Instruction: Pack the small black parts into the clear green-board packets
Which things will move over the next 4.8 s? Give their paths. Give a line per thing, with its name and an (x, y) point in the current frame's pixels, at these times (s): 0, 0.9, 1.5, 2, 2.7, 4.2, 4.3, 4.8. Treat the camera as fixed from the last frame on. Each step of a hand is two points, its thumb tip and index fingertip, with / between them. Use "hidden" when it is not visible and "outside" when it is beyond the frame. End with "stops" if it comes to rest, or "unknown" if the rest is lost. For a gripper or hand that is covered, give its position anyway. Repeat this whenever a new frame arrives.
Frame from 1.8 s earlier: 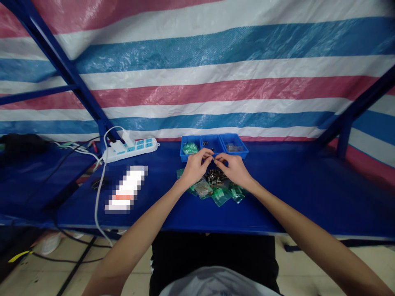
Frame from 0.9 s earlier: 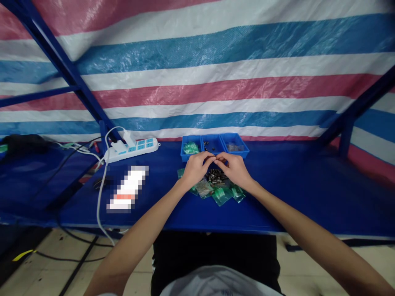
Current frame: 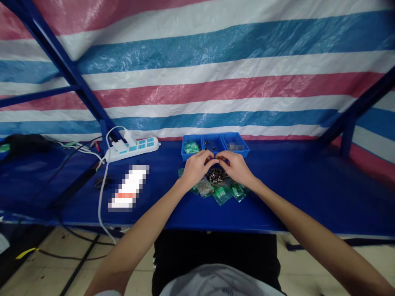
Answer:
clear packet with green board: (181, 173) (181, 173) (181, 173) (181, 173) hidden (186, 175) (185, 174) (194, 154)
small black part: (215, 157) (216, 157) (217, 158) (218, 159) (220, 141) hidden hidden hidden
left hand: (218, 160)/(214, 159) (217, 160)/(216, 160) (216, 159)/(216, 163) (217, 161)/(215, 164) (208, 158)/(210, 159) (184, 167)/(189, 170) (185, 165)/(189, 168) (191, 147)/(195, 146)
right hand: (218, 160)/(215, 161) (217, 158)/(216, 159) (218, 158)/(215, 157) (217, 158)/(219, 159) (220, 141)/(219, 137) (205, 185)/(199, 179) (205, 184)/(199, 179) (206, 179)/(201, 176)

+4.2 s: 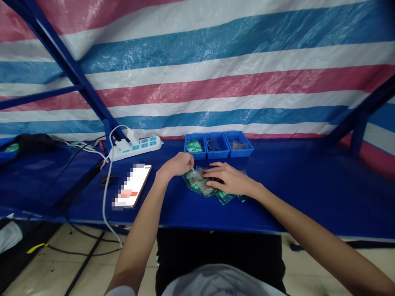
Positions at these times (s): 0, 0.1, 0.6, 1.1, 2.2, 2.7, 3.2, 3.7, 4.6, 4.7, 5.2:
clear packet with green board: (188, 174) (188, 174) (197, 153) (213, 158) (215, 159) (219, 159) (213, 154) (220, 158) (223, 155) (220, 153) (214, 146)
left hand: (187, 166)/(192, 169) (187, 164)/(191, 167) (193, 146)/(197, 145) (209, 148)/(210, 148) (214, 155)/(212, 160) (212, 157)/(220, 154) (211, 154)/(214, 150) (220, 165)/(220, 152) (217, 158)/(219, 158) (215, 155)/(215, 155) (211, 151)/(210, 146)
right hand: (208, 184)/(201, 178) (208, 184)/(201, 178) (209, 178)/(204, 175) (216, 160)/(219, 164) (219, 158)/(221, 163) (221, 153)/(225, 161) (221, 153)/(219, 157) (222, 154)/(228, 163) (226, 148)/(219, 158) (227, 146)/(219, 158) (222, 152)/(219, 154)

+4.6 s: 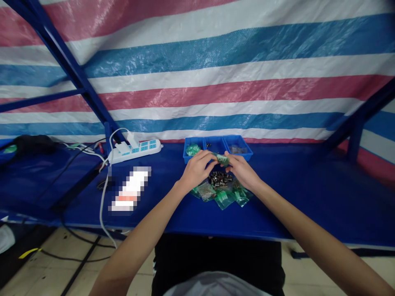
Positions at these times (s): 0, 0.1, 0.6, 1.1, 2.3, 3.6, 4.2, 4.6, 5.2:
clear packet with green board: (222, 160) (220, 157) (214, 150) (194, 149) stops
small black part: hidden hidden hidden hidden (218, 172) (217, 163) stops
left hand: (217, 162)/(218, 162) (214, 159)/(215, 159) (210, 154)/(209, 150) (192, 150)/(193, 150) (215, 174)/(215, 174) (216, 166)/(216, 168) (218, 162)/(216, 164) (215, 159)/(219, 163) (219, 166)/(218, 167)
right hand: (225, 152)/(219, 162) (226, 151)/(218, 162) (221, 156)/(218, 158) (219, 162)/(216, 162) (219, 171)/(218, 174) (219, 163)/(219, 171) (219, 164)/(216, 166) (219, 163)/(220, 170) (219, 161)/(220, 168)

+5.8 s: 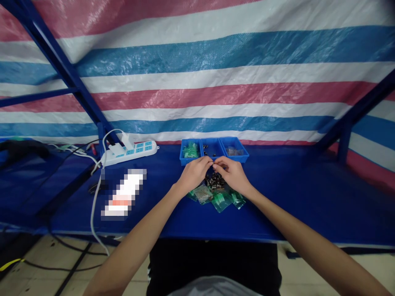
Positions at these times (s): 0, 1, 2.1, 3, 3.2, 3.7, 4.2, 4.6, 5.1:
clear packet with green board: (192, 195) (192, 195) (192, 195) (190, 198) (187, 202) (216, 159) (216, 163) (219, 162) (219, 164)
left hand: (211, 163)/(213, 166) (209, 163)/(211, 161) (195, 180)/(196, 170) (190, 203)/(188, 191) (185, 205)/(186, 194) (218, 160)/(217, 156) (210, 157)/(211, 157) (212, 163)/(220, 157) (214, 164)/(217, 160)
right hand: (214, 165)/(214, 167) (222, 153)/(219, 145) (205, 192)/(203, 187) (204, 196)/(201, 189) (204, 194)/(201, 190) (216, 162)/(218, 162) (215, 164)/(218, 159) (220, 160)/(223, 156) (219, 158)/(220, 158)

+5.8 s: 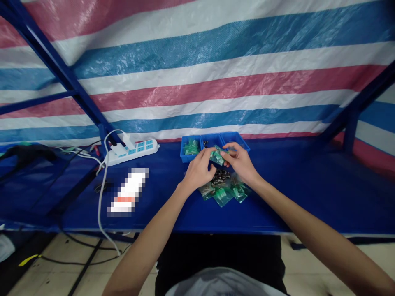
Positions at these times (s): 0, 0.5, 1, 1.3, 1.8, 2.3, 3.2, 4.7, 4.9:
clear packet with green board: (217, 157) (213, 154) (217, 153) (214, 152) (216, 154) (194, 144) (191, 147) stops
left hand: (212, 164)/(217, 150) (212, 154)/(207, 157) (216, 162)/(219, 152) (213, 158)/(214, 148) (215, 160)/(216, 148) (193, 145)/(191, 139) (210, 167)/(212, 165) (213, 162)/(215, 164) (214, 162)/(215, 161)
right hand: (220, 153)/(223, 150) (215, 156)/(219, 164) (219, 154)/(226, 165) (218, 155)/(216, 155) (223, 157)/(218, 149) (218, 160)/(214, 156) (217, 168)/(213, 170) (216, 162)/(214, 164) (217, 161)/(214, 164)

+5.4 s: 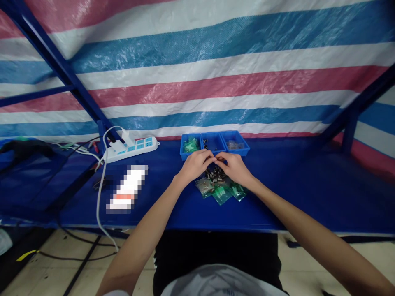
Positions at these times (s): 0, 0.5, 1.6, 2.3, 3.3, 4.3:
small black part: (215, 158) (215, 157) (216, 156) (216, 155) (217, 148) hidden
left hand: (215, 158)/(213, 161) (215, 160)/(215, 160) (215, 155)/(214, 159) (215, 158)/(216, 156) (207, 151)/(208, 152) (202, 167)/(207, 164)
right hand: (216, 161)/(213, 162) (216, 157)/(216, 162) (216, 160)/(216, 162) (219, 158)/(216, 162) (220, 147)/(221, 143) (215, 165)/(211, 168)

